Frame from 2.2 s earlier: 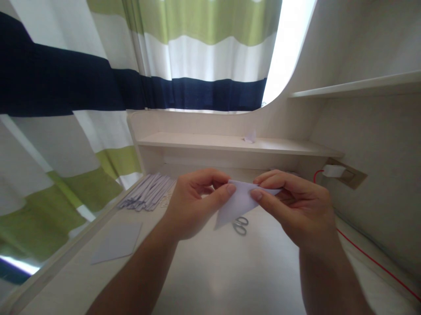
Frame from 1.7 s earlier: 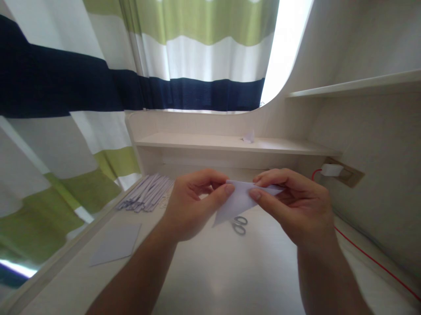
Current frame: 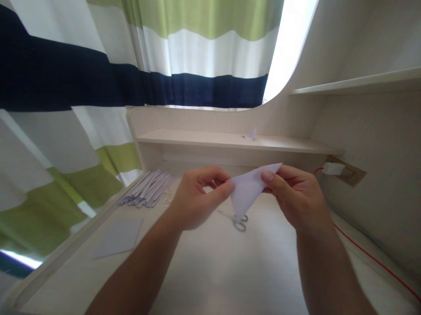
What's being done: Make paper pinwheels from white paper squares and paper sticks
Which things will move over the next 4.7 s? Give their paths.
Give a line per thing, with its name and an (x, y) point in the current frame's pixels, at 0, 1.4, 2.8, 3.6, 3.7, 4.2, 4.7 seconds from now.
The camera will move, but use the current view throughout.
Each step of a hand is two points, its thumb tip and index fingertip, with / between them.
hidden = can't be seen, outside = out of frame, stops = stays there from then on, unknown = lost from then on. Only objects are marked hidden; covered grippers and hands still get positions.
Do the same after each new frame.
white paper square with diagonal folds: (247, 187) (227, 159) (239, 165) (239, 169) (241, 169) (243, 177) (244, 183)
left hand: (235, 183)/(233, 190) (214, 161)/(210, 175) (238, 176)/(226, 188) (237, 177)/(226, 192) (238, 178)/(227, 193) (243, 184)/(229, 198) (242, 180)/(233, 195)
right hand: (259, 172)/(252, 177) (236, 188)/(238, 199) (239, 186)/(240, 194) (242, 181)/(238, 190) (243, 180)/(239, 190) (248, 175)/(241, 183) (249, 175)/(245, 187)

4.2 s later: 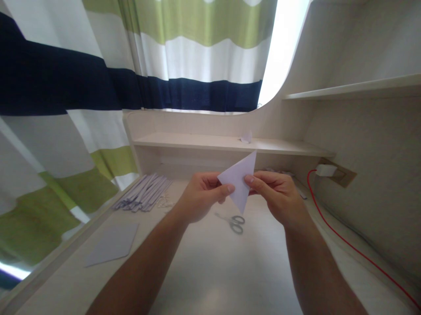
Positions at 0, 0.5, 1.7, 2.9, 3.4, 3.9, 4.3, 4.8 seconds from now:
white paper square with diagonal folds: (239, 179) (240, 185) (235, 195) (226, 171) (234, 177) (237, 183) (237, 180) (240, 182)
left hand: (239, 186)/(225, 200) (238, 183)/(229, 197) (234, 186)/(228, 198) (221, 166)/(213, 183) (229, 174)/(222, 189) (232, 181)/(225, 193) (232, 190)/(229, 187) (228, 188)/(226, 194)
right hand: (243, 177)/(237, 185) (245, 178)/(241, 190) (255, 170)/(252, 181) (228, 198)/(235, 212) (239, 179)/(238, 189) (244, 174)/(243, 181) (249, 170)/(246, 177) (239, 180)/(237, 173)

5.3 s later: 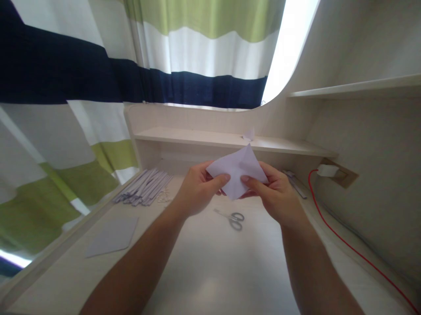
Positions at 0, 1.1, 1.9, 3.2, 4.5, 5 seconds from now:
white paper square with diagonal folds: (237, 171) (239, 197) (243, 169) (243, 169) (245, 180) (245, 180)
left hand: (233, 176)/(231, 176) (223, 185)/(236, 173) (235, 177)/(233, 179) (233, 172)/(232, 174) (234, 174)/(235, 181) (233, 175)/(235, 181)
right hand: (241, 177)/(237, 166) (239, 190)/(239, 196) (242, 177)/(239, 178) (239, 179)/(235, 175) (252, 171)/(247, 179) (261, 166)/(255, 174)

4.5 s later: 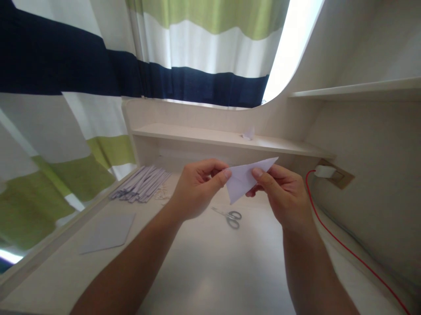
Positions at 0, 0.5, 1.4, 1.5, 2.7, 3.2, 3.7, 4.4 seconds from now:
white paper square with diagonal folds: (245, 179) (245, 179) (243, 178) (243, 178) (228, 160) (229, 160) (238, 173) (241, 177)
left hand: (234, 172)/(235, 179) (232, 173)/(234, 179) (232, 171)/(229, 177) (232, 170)/(229, 178) (217, 156)/(216, 163) (219, 157)/(216, 165) (229, 166)/(226, 174) (230, 170)/(226, 179)
right hand: (252, 170)/(246, 177) (262, 164)/(255, 173) (253, 167)/(250, 185) (253, 166)/(249, 184) (229, 185)/(227, 198) (229, 189)/(226, 201) (243, 173)/(237, 177) (251, 167)/(246, 172)

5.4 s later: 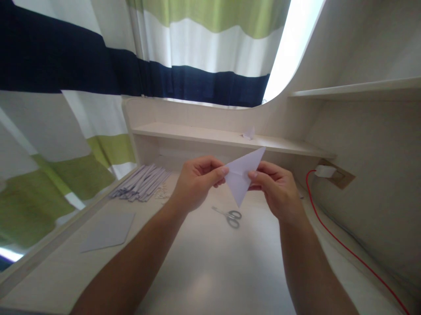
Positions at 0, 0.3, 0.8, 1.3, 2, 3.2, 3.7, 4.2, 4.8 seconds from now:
white paper square with diagonal folds: (241, 173) (242, 172) (247, 183) (240, 169) (235, 176) (239, 170) (237, 169) (219, 207) (211, 233)
left hand: (232, 170)/(227, 178) (231, 168)/(228, 174) (229, 174)/(234, 174) (225, 170)/(233, 167) (233, 173)/(235, 174) (228, 171)/(218, 182) (227, 173)/(220, 178) (208, 208)/(205, 207) (207, 238)/(202, 226)
right hand: (248, 171)/(245, 167) (243, 173)/(244, 169) (252, 175)/(246, 174) (247, 173)/(241, 175) (237, 182)/(234, 182) (247, 173)/(246, 176) (247, 174)/(246, 181) (221, 207)/(223, 196) (215, 238)/(214, 228)

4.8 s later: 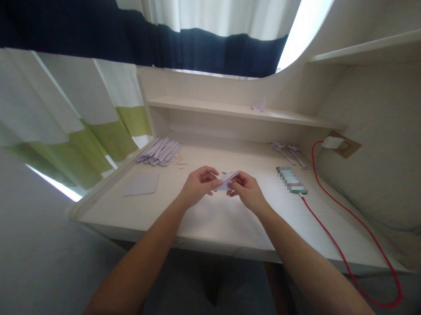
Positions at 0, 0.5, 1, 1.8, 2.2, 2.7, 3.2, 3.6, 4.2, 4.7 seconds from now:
white paper square with diagonal folds: (226, 181) (223, 187) (223, 187) (227, 182) (224, 175) (228, 160) (233, 148) (229, 133) (231, 129) (230, 127)
left hand: (223, 181)/(218, 177) (227, 183)/(219, 177) (219, 186)/(221, 171) (224, 184)/(218, 167) (222, 178)/(223, 175) (229, 160)/(226, 157) (231, 144)/(230, 144) (231, 131)/(227, 133) (233, 128)/(229, 129) (231, 124)/(228, 126)
right hand: (228, 184)/(227, 179) (228, 187)/(227, 182) (234, 189)/(229, 185) (234, 177)/(234, 186) (231, 171)/(228, 173) (231, 166)/(233, 160) (235, 158)/(236, 164) (234, 142)/(234, 149) (242, 180)/(243, 177) (241, 180)/(242, 175)

